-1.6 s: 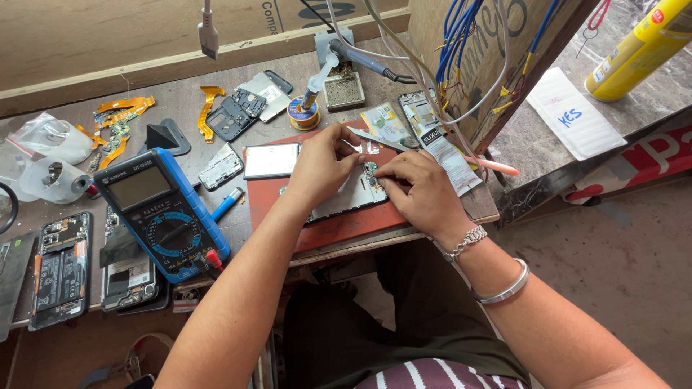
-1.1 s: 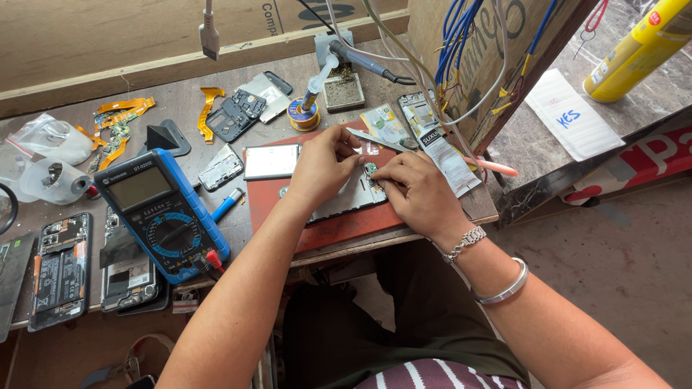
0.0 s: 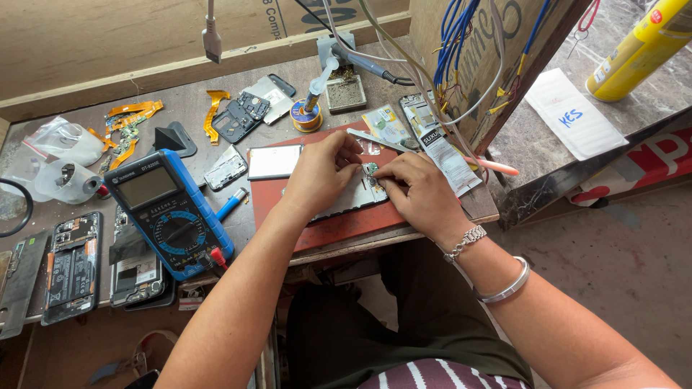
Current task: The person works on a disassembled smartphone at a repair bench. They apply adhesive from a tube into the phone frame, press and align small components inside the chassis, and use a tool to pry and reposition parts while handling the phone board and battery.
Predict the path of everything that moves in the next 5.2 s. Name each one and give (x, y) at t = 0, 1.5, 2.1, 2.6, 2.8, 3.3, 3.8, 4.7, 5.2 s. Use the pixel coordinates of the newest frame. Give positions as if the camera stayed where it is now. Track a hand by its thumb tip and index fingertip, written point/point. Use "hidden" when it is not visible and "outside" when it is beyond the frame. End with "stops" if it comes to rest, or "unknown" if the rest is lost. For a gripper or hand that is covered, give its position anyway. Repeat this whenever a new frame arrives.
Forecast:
left hand: (355, 169)/(355, 153) (376, 187)/(357, 177) (376, 188)/(361, 184) (377, 186)/(361, 183) (374, 184)/(362, 183) (373, 187)/(363, 184) (371, 183)/(361, 182) (355, 176)/(355, 166) (355, 181)/(348, 177)

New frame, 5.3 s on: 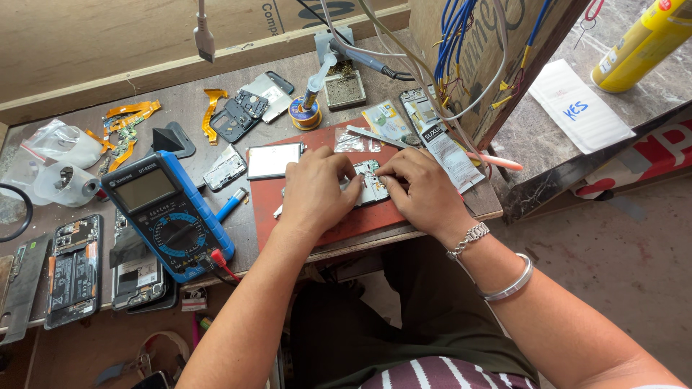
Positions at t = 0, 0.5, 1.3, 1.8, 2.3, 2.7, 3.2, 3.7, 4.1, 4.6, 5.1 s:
left hand: (360, 180)/(348, 180) (360, 179)/(354, 170) (355, 171)/(348, 171) (361, 176)/(353, 174) (364, 175)/(354, 173) (363, 186)/(356, 179) (369, 181)/(361, 180) (369, 185)/(364, 181) (359, 183)/(356, 176) (360, 178)/(356, 174) (358, 171)/(357, 169)

